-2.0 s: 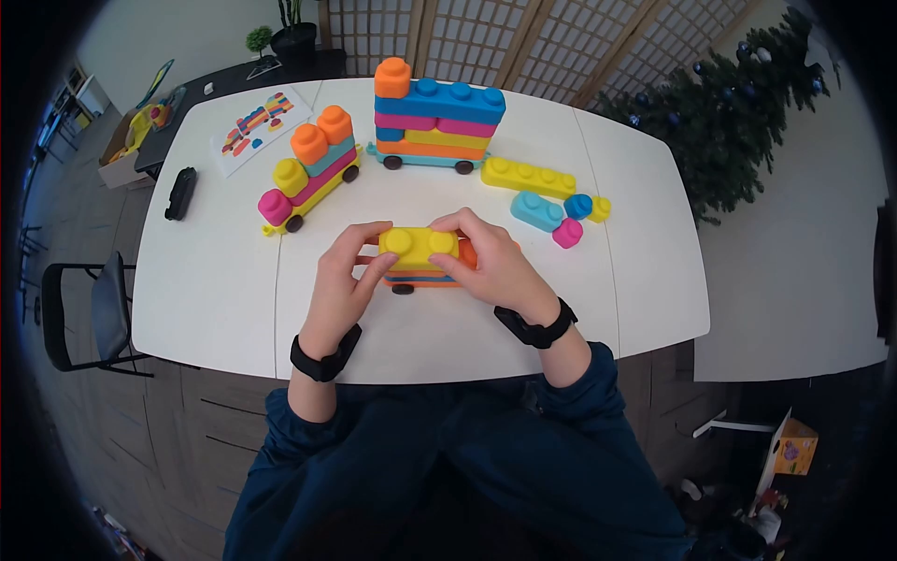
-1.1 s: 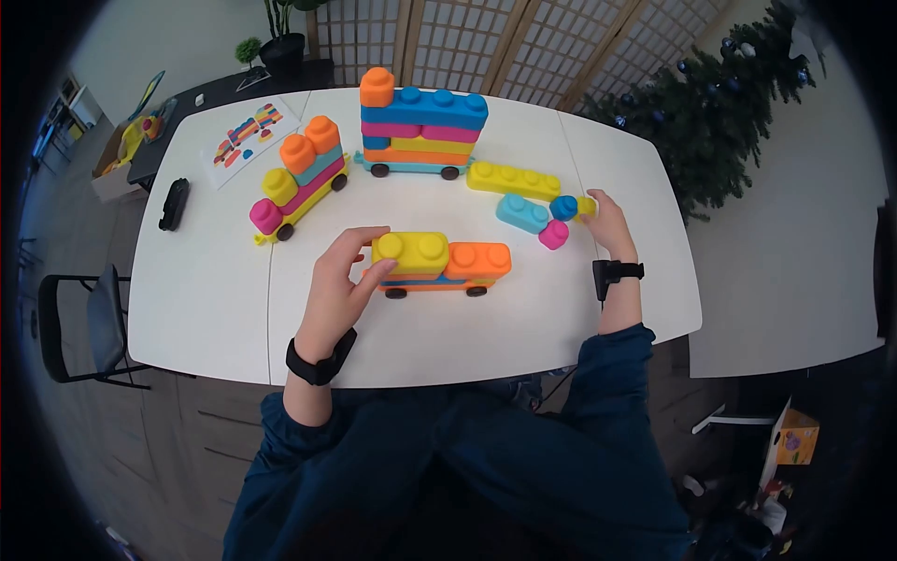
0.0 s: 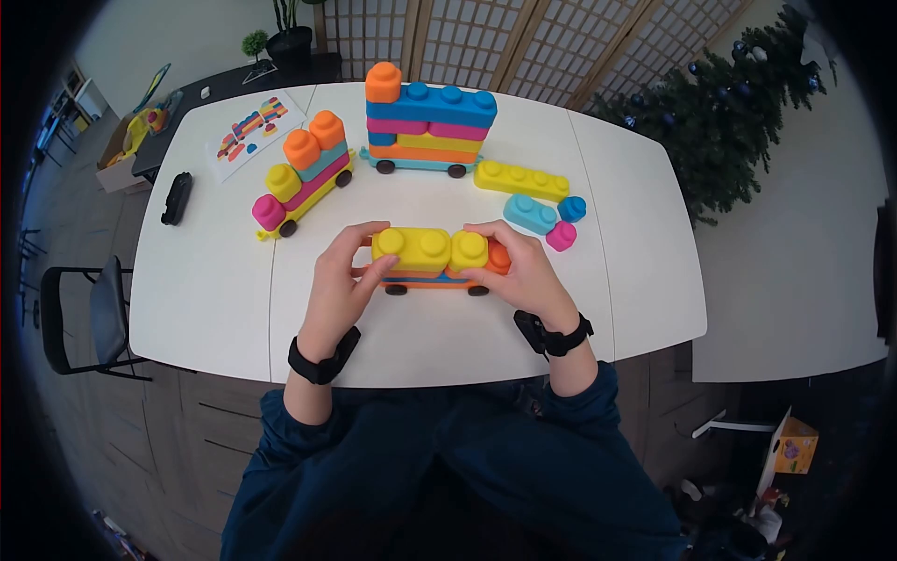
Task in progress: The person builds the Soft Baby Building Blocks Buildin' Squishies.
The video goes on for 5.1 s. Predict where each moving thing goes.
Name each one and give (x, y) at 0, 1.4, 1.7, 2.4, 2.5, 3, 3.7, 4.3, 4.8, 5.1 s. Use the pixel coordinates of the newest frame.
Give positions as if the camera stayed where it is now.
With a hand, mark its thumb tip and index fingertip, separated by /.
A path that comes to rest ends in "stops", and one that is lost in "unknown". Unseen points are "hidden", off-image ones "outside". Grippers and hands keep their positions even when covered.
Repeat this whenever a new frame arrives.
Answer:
small dark blue one-stud block: (572, 209) (570, 196) (515, 249) (502, 247) (503, 247) (499, 249) (490, 263) stops
long yellow four-stud block: (521, 180) (521, 180) (521, 180) (521, 180) (521, 180) (521, 180) (522, 180) (459, 205) (448, 230) (447, 234)
left hand: (395, 254)/(386, 222) (393, 254)/(385, 221) (394, 254)/(386, 221) (393, 252)/(384, 219) (394, 250)/(385, 218) (393, 255)/(384, 216) (396, 255)/(379, 216) (373, 240)/(361, 187) (379, 230)/(379, 195) (382, 234)/(382, 202)
right hand: (461, 272)/(469, 229) (568, 201)/(579, 177) (518, 267)/(514, 224) (497, 264)/(497, 222) (496, 265)/(496, 221) (494, 264)/(496, 220) (558, 181)/(564, 174) (528, 208)/(535, 196) (508, 225)/(521, 208) (503, 234)/(518, 216)

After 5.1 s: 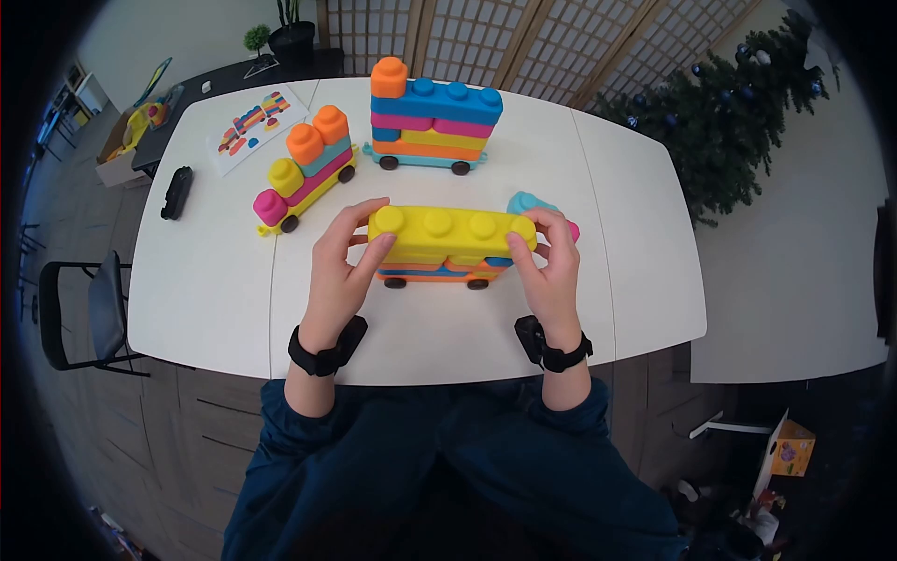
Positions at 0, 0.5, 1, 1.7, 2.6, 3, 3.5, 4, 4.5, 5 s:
block wagon with orange wheeled base: (439, 272) (438, 271) (437, 271) (437, 273) (437, 270) (436, 271) (436, 270) (437, 271) (437, 268) (543, 224)
yellow two-stud block: (413, 259) (413, 259) (413, 259) (413, 259) (413, 259) (413, 259) (413, 259) (413, 259) (410, 259) (536, 201)
small yellow one-stud block: (465, 259) (465, 259) (465, 259) (465, 259) (465, 259) (465, 259) (465, 259) (465, 259) (461, 263) (572, 226)
small dark blue one-stud block: (498, 261) (498, 261) (498, 261) (498, 261) (498, 261) (498, 261) (498, 261) (498, 261) (497, 265) (596, 242)
long yellow four-stud block: (453, 231) (453, 232) (449, 231) (448, 238) (447, 247) (447, 249) (447, 249) (445, 250) (445, 247) (560, 202)
light blue two-stud block: (533, 206) (533, 206) (534, 210) (475, 202) (456, 220) (457, 220) (457, 220) (457, 220) (455, 216) (580, 180)
small pink one-stud block: (572, 231) (572, 231) (572, 231) (572, 231) (572, 231) (572, 231) (568, 207) (522, 230) (522, 228) (633, 219)
left hand: (386, 230)/(386, 198) (391, 236)/(384, 202) (386, 235)/(381, 201) (389, 235)/(382, 199) (390, 235)/(381, 200) (391, 236)/(381, 200) (391, 235)/(382, 199) (390, 235)/(381, 199) (380, 253)/(355, 212) (523, 176)/(505, 136)
right hand: (508, 232)/(523, 214) (505, 235)/(519, 216) (539, 209)/(550, 194) (503, 199)/(505, 173) (472, 224)/(474, 199) (555, 213)/(570, 180) (562, 214)/(580, 188) (517, 244)/(518, 200) (487, 274)/(485, 229) (559, 246)/(570, 223)

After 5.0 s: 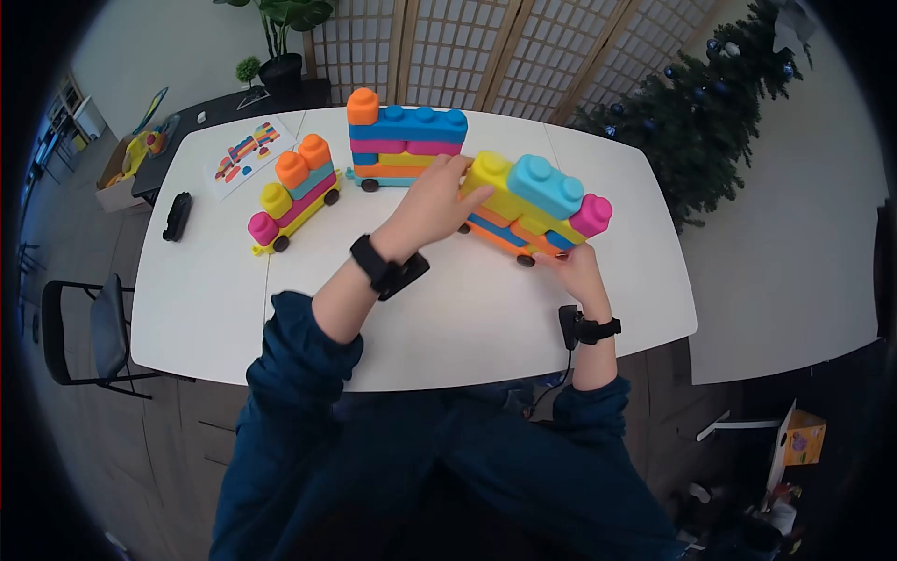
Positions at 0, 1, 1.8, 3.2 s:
block wagon with orange wheeled base: (510, 230) (513, 209) stops
yellow two-stud block: (498, 208) (499, 182) stops
small yellow one-stud block: (533, 227) (534, 202) stops
small dark blue one-stud block: (558, 241) (556, 219) stops
long yellow four-stud block: (524, 208) (527, 178) stops
light blue two-stud block: (545, 187) (545, 161) stops
small pink one-stud block: (590, 215) (580, 192) stops
left hand: (487, 186)/(470, 152) (454, 162)/(444, 121) (321, 201)/(298, 163) (192, 214)/(176, 205)
right hand: (534, 253)/(544, 231) (534, 233)/(548, 214) (531, 233)/(546, 216) (665, 314)/(643, 331)

